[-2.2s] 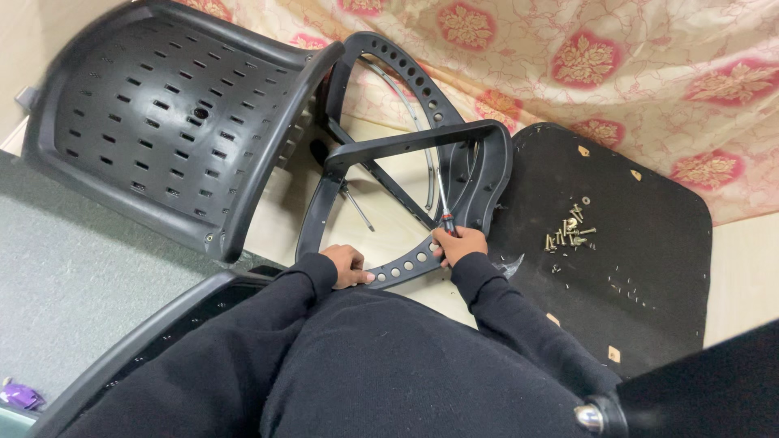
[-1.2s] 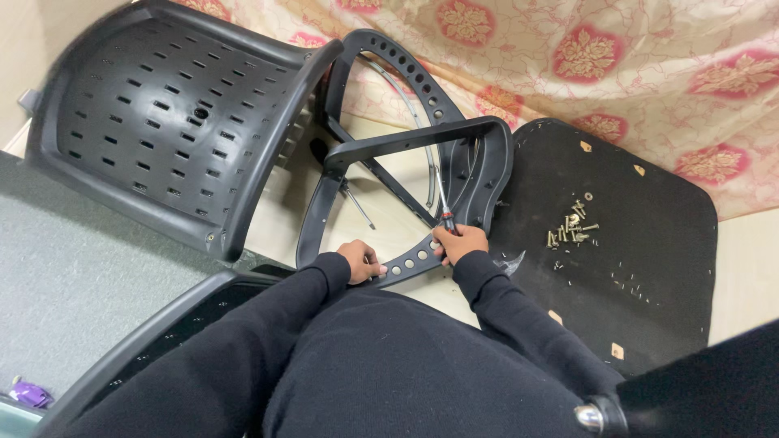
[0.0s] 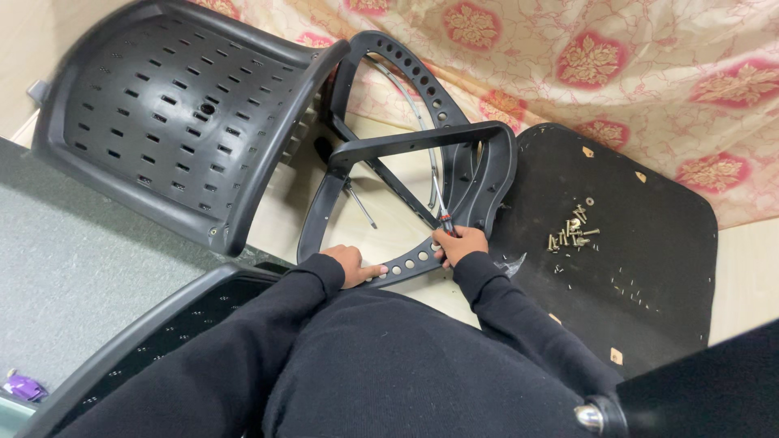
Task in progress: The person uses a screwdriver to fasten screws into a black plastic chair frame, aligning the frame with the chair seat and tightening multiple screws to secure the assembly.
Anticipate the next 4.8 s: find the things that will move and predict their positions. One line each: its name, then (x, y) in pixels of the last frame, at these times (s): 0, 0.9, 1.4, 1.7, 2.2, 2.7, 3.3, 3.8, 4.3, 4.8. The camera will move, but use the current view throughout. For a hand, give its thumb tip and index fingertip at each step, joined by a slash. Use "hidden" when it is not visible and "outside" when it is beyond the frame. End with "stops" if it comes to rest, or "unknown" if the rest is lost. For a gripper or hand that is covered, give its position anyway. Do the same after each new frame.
left hand: (387, 272)/(352, 277) (380, 264)/(347, 274) (381, 269)/(355, 274) (381, 269)/(356, 275) (380, 269)/(344, 279) (378, 268)/(354, 277) (342, 246)/(329, 238) (329, 266)/(290, 243) (322, 242)/(307, 236) (311, 227)/(300, 219)

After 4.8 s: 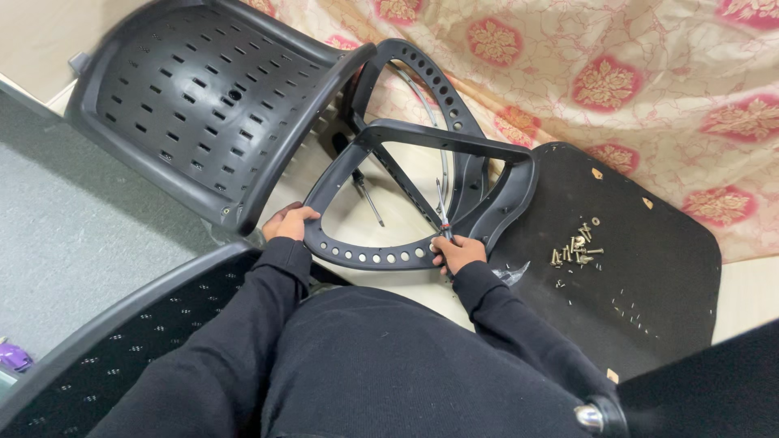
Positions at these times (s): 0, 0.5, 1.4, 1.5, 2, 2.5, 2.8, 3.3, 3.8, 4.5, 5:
black plastic armrest frame: (416, 197) (417, 200) (426, 171) (427, 172) (429, 149) (439, 161) stops
red and black screwdriver: (444, 223) (442, 224) (431, 213) (430, 213) (432, 180) (396, 151) (381, 144) (368, 144) stops
left hand: (314, 213)/(304, 205) (322, 213)/(298, 222) (340, 200)/(318, 186) (343, 200)/(321, 192) (344, 159)/(325, 157) (354, 180)/(352, 179) (354, 187)/(355, 183) (342, 158)/(343, 164) (338, 155)/(342, 161) (342, 159)/(348, 164) (343, 161)/(352, 167)
right hand: (435, 240)/(434, 249) (433, 243)/(432, 252) (423, 231)/(422, 239) (421, 230)/(420, 236) (421, 201)/(418, 208) (385, 169)/(385, 179) (371, 161)/(371, 173) (357, 158)/(356, 168) (351, 158)/(351, 164) (351, 160)/(353, 167) (353, 164)/(355, 170)

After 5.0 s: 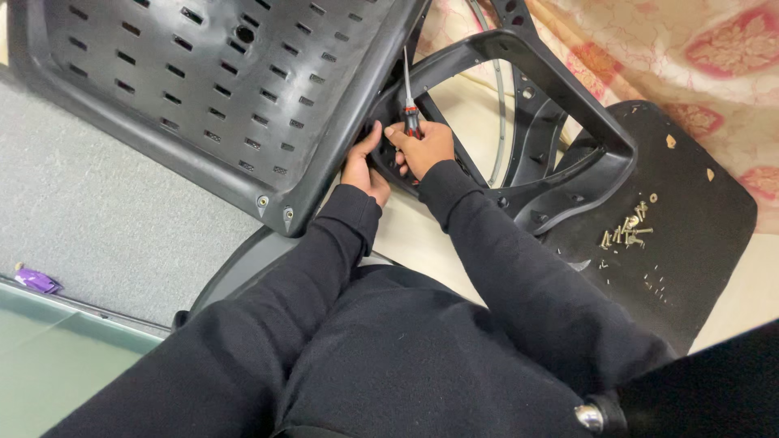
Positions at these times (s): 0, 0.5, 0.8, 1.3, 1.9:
black plastic armrest frame: (499, 131) (503, 140) (499, 154) (501, 150) (479, 140)
red and black screwdriver: (410, 106) (413, 113) (433, 134) (430, 171) (432, 198)
left hand: (377, 125)/(386, 129) (376, 136)/(388, 144) (361, 143)/(360, 143) (355, 122)/(357, 130) (337, 147)/(343, 144)
right hand: (389, 129)/(390, 134) (389, 142)/(390, 147) (410, 168)/(409, 160) (420, 210)/(415, 193) (448, 219)/(451, 190)

